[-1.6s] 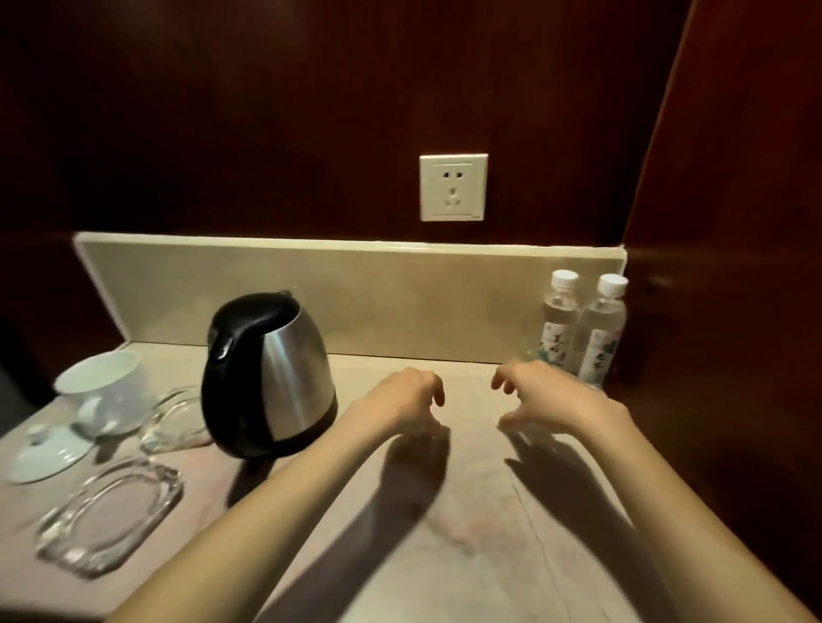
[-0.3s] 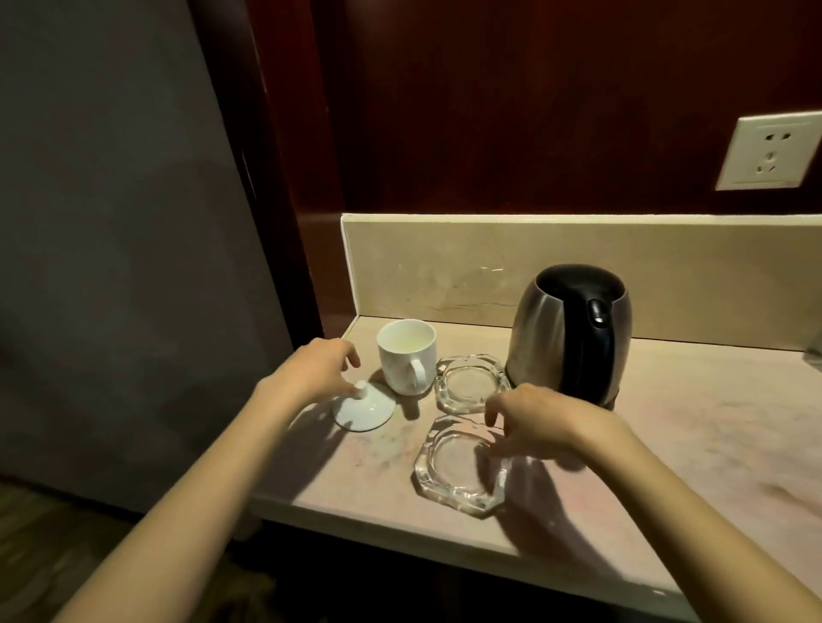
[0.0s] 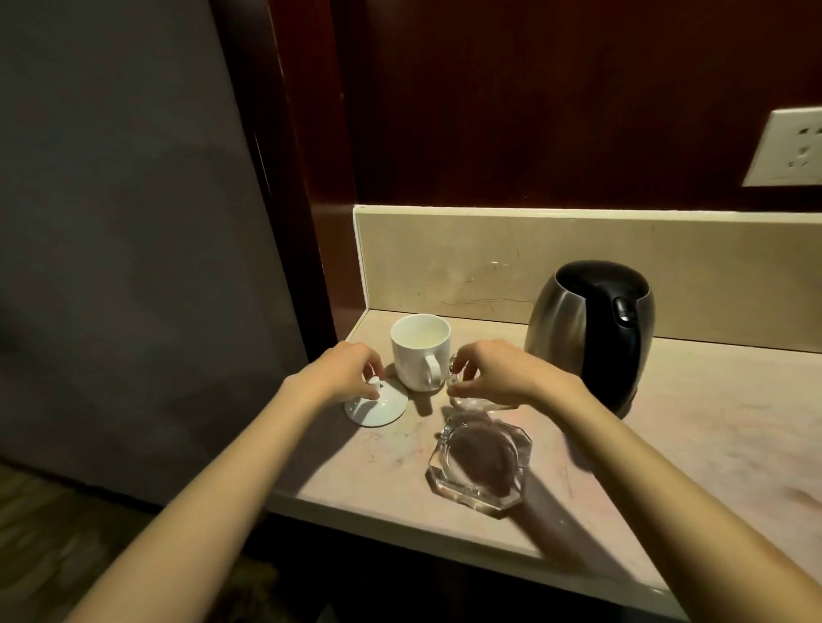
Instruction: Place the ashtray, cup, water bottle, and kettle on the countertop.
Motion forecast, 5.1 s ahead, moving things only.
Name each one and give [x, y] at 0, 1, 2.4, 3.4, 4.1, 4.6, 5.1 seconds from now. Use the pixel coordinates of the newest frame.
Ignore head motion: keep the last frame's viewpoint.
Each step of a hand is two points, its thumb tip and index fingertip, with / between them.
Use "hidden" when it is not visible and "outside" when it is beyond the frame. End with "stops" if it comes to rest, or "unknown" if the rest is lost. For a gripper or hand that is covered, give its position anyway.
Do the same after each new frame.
white ceramic cup: [421, 352] [445, 373] outside outside outside [821, 452] outside
white ceramic cup lid: [376, 402] [360, 364] outside outside outside outside outside
left hand: [378, 395]/[382, 379] [373, 345]/[376, 337] outside outside [770, 419]/[758, 400] [741, 423]/[737, 417] [743, 395]/[745, 394]
right hand: [443, 390]/[453, 374] [495, 373]/[504, 372] outside outside [815, 494]/[807, 462] outside outside

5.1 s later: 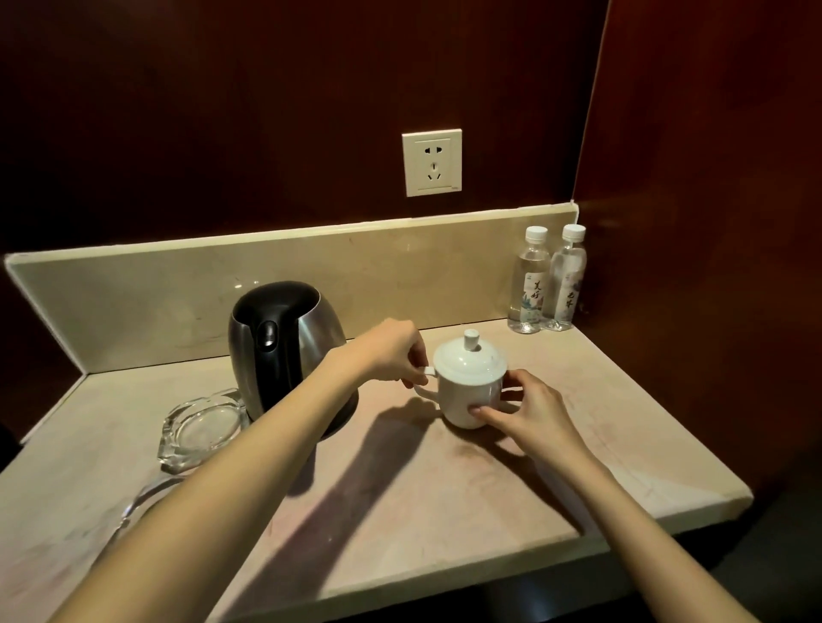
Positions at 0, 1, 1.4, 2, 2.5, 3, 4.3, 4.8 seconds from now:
white ceramic cup: [469, 394] [494, 327] [492, 321] stops
white ceramic cup lid: [470, 357] [497, 296] [495, 289] stops
clear glass ashtray: [141, 505] [141, 505] [141, 505] [141, 505] [141, 505] [141, 505] [139, 504] [111, 407]
left hand: [420, 377]/[420, 376] [462, 315]/[456, 318] [461, 311]/[455, 316] [454, 315]/[450, 311] [430, 401]/[424, 381] [279, 517]/[289, 483] [99, 507]/[87, 518] [81, 409]/[71, 422]
right hand: [470, 410]/[493, 378] [503, 330]/[514, 327] [503, 323]/[513, 323] [503, 327]/[514, 330] [470, 383]/[468, 371] [339, 483]/[344, 459] [163, 486]/[190, 476] [146, 390]/[147, 402]

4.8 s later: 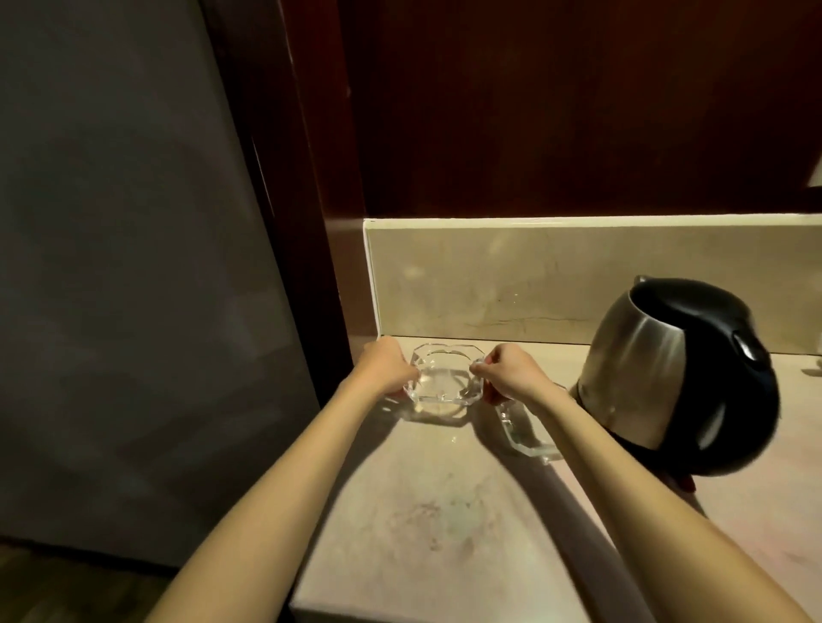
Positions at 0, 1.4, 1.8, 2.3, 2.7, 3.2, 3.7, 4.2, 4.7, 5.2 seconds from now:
clear glass ashtray: [444, 376] [395, 352] stops
clear glass ashtray: [529, 430] [529, 430] [540, 422] [517, 436] [485, 410] [477, 358] [465, 356] stops
left hand: [418, 373]/[405, 383] [437, 400]/[426, 414] [512, 414]/[499, 429] [481, 422]/[478, 428] [460, 398]/[449, 404] [461, 355]/[446, 355] [452, 353]/[450, 345] [455, 388]/[458, 378] [540, 425]/[539, 409] [538, 464]/[530, 439]
right hand: [471, 367]/[483, 380] [451, 338]/[452, 346] [523, 365]/[526, 367] [552, 401]/[559, 408] [512, 406]/[514, 425] [500, 349]/[506, 370] [483, 350]/[487, 361] [492, 369]/[500, 368] [575, 452]/[580, 455] [700, 477]/[739, 518]

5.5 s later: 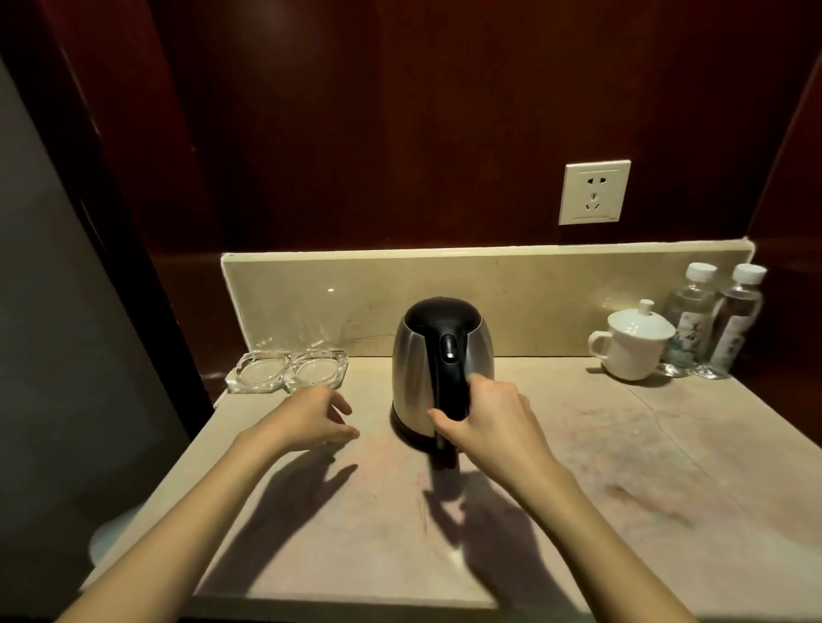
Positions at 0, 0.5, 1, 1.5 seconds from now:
steel and black electric kettle: [442, 372] [477, 378] [505, 353] [512, 350]
left hand: [357, 433]/[350, 411] [443, 396]/[439, 359] [498, 369]/[472, 345] [513, 366]/[476, 343]
right hand: [424, 408]/[455, 401] [549, 380]/[554, 365] [582, 334]/[579, 316] [590, 326]/[588, 308]

